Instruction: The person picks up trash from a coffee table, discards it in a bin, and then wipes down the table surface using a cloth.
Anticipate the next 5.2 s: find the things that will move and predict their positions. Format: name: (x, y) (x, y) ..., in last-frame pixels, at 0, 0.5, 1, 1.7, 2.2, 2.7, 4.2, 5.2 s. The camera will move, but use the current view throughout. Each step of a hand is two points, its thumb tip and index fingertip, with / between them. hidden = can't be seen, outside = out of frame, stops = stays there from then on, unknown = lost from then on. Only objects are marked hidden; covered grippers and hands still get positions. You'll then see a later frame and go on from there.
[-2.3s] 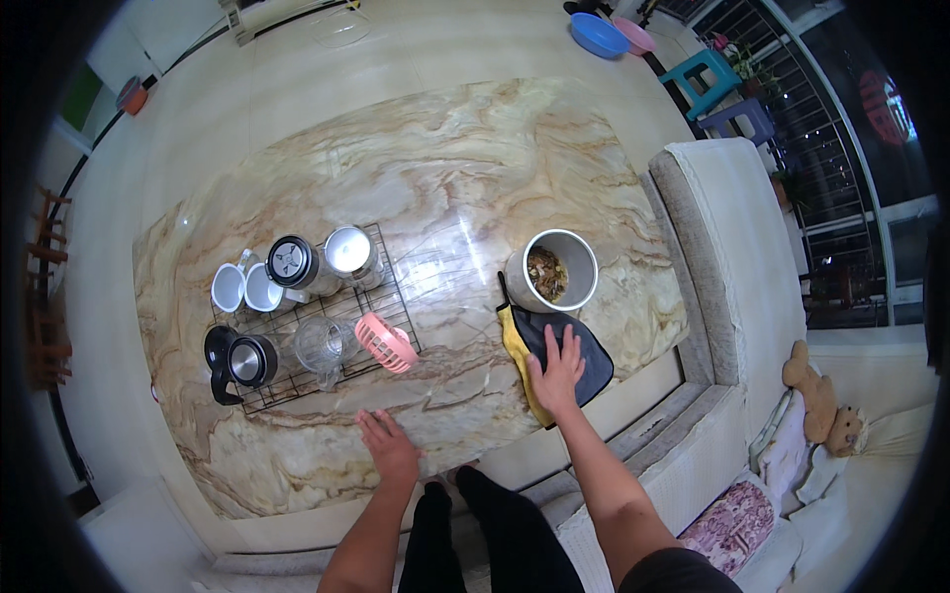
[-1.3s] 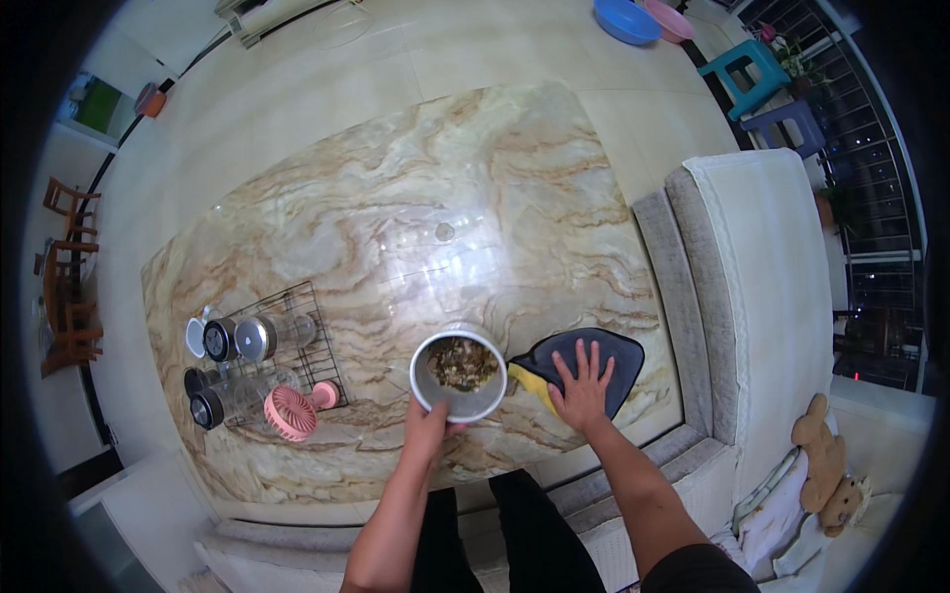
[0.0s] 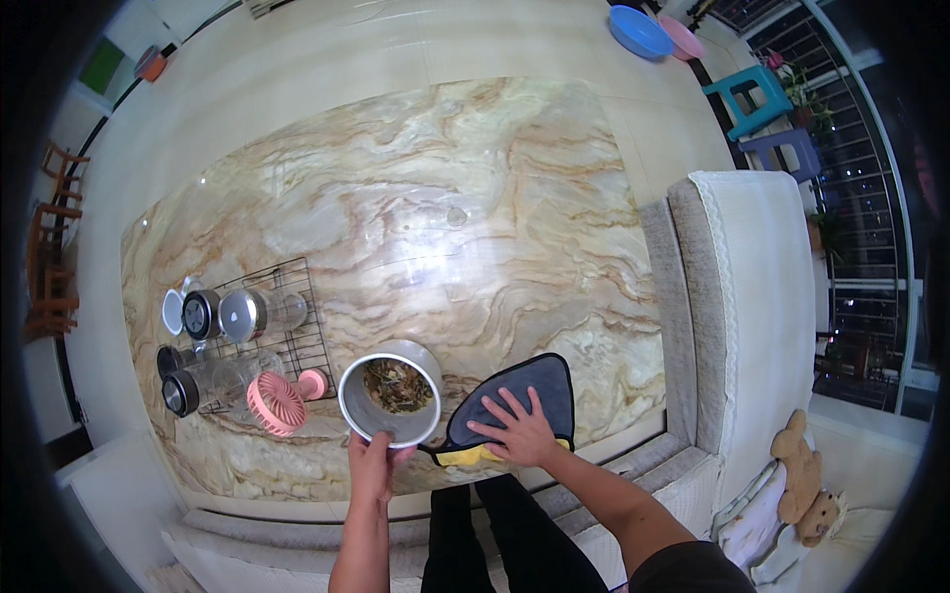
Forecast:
small gray trash bin: (390, 391) (390, 346) (391, 340) stops
gray and yellow cloth: (509, 411) (569, 259) (527, 394) (631, 371) (544, 428) (611, 412) (622, 339) (598, 279)
left hand: (386, 435)/(382, 416) (375, 386)/(372, 372) (370, 377)/(369, 363) (389, 439)/(382, 426) (384, 445)/(381, 434) (385, 443)/(382, 433) (460, 425)/(441, 401) (560, 374)/(516, 349)
right hand: (489, 441)/(473, 417) (546, 268)/(552, 235) (496, 406)/(504, 374) (619, 367)/(636, 346) (542, 443)/(550, 424) (623, 423)/(636, 404) (617, 347)/(615, 325) (600, 284)/(581, 269)

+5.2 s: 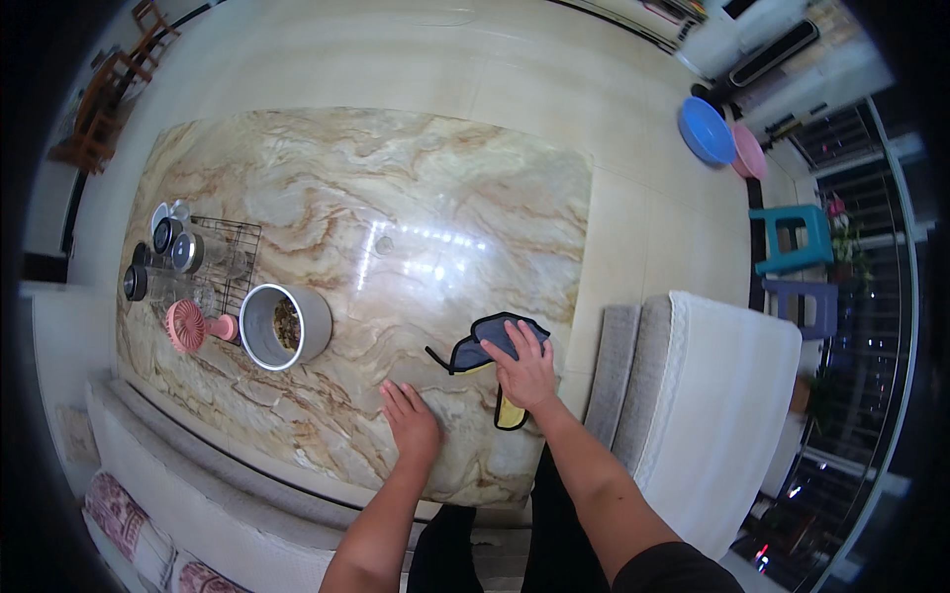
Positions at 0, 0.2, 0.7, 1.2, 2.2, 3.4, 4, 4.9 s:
gray and yellow cloth: (502, 359) (496, 324) (396, 222) (362, 276) (481, 299) (541, 274) (589, 426) (657, 117)
left hand: (438, 427)/(403, 386) (422, 419)/(402, 395) (427, 424)/(408, 401) (432, 425)/(415, 404) (417, 430)/(399, 403) (538, 471)/(508, 453) (620, 451)/(557, 425) (666, 114)/(631, 102)
right hand: (505, 365)/(488, 343) (499, 327)/(478, 308) (403, 228)/(384, 213) (367, 282)/(342, 281) (492, 304)/(466, 299) (565, 293)/(543, 277) (601, 416)/(564, 413) (688, 91)/(666, 77)

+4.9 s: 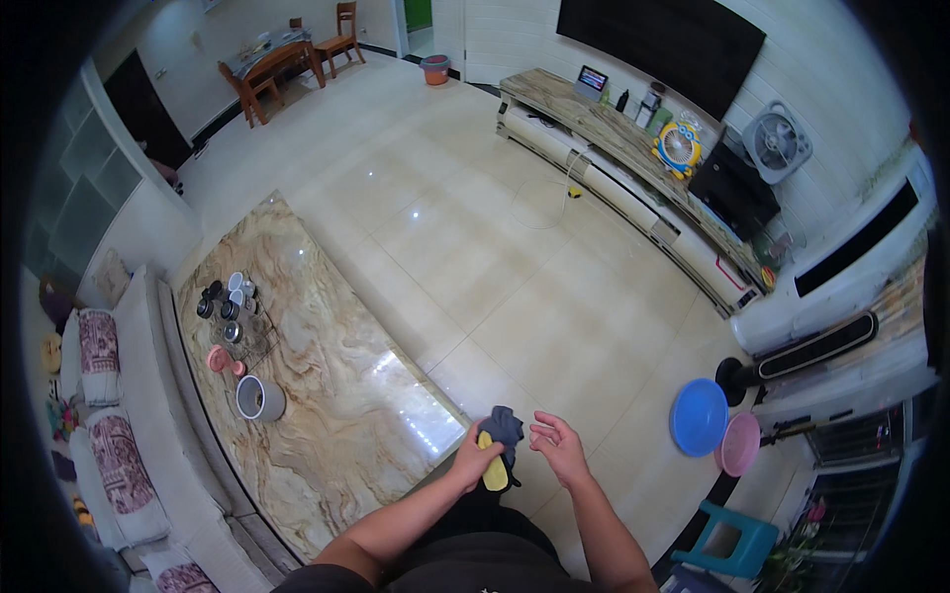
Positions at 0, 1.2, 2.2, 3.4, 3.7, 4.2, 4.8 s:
gray and yellow cloth: (499, 443) (454, 278) (328, 323) (264, 262) (269, 232) (306, 289) (383, 362)
left hand: (503, 446)/(493, 421) (453, 278)/(448, 281) (400, 383)/(397, 395) (357, 341)/(323, 367) (359, 342)/(323, 366) (357, 338)/(337, 362) (443, 376)/(436, 402)
right hand: (531, 439)/(535, 416) (463, 269)/(459, 260) (336, 319)/(316, 315) (274, 265)/(259, 269) (274, 239)/(264, 237) (319, 300)/(303, 299) (397, 361)/(389, 372)

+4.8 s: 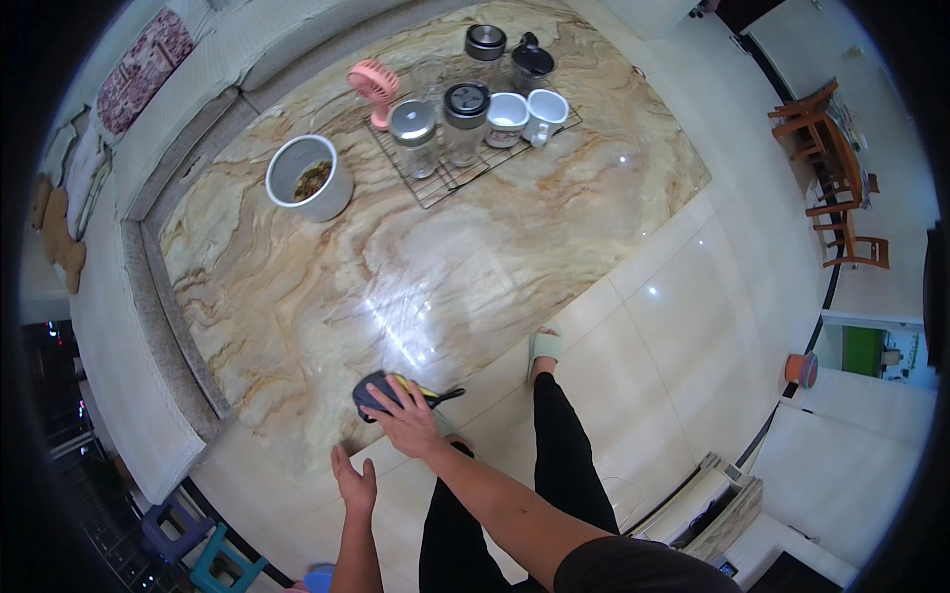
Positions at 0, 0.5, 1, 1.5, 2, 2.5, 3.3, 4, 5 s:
gray and yellow cloth: (389, 394) (561, 274) (684, 172) (604, 133) (674, 136) (648, 207) (585, 374) (723, 425) (805, 392)
left hand: (368, 463)/(338, 445) (484, 317)/(456, 276) (540, 282)/(485, 232) (542, 287)/(484, 240) unknown
right hand: (386, 419)/(369, 407) (554, 299)/(546, 278) (672, 184)/(672, 167) (596, 147)/(590, 133) (663, 143)/(664, 130) (639, 225)/(640, 201) (582, 382)/(582, 349) (724, 427)/(729, 414) (808, 400)/(805, 399)

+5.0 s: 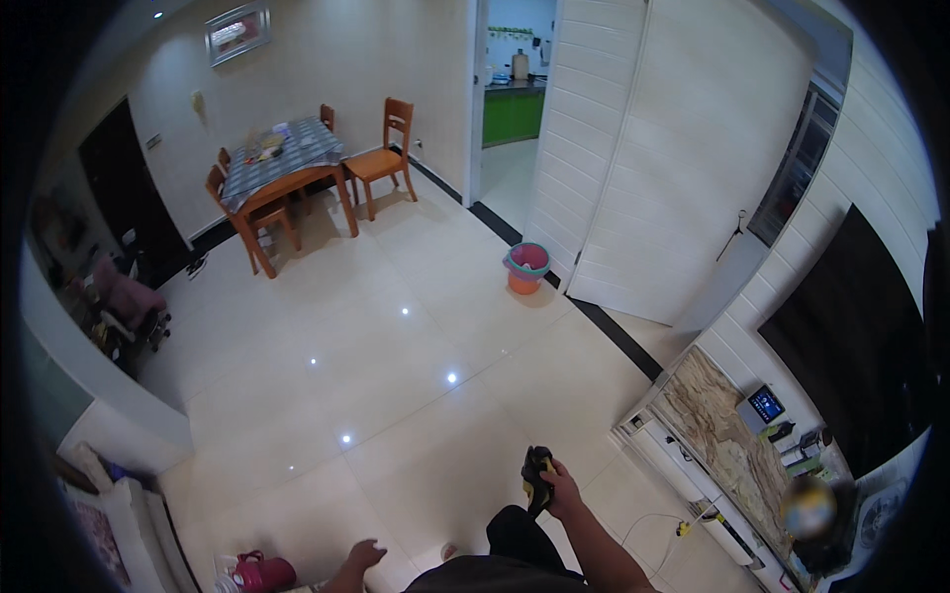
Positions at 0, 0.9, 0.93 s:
gray and yellow cloth: (537, 477) (553, 280) (555, 277)
left hand: (395, 550)/(384, 540) (425, 400)/(415, 398) (425, 391)/(416, 389)
right hand: (548, 476)/(550, 459) (561, 273)/(559, 272) (562, 269)/(561, 269)

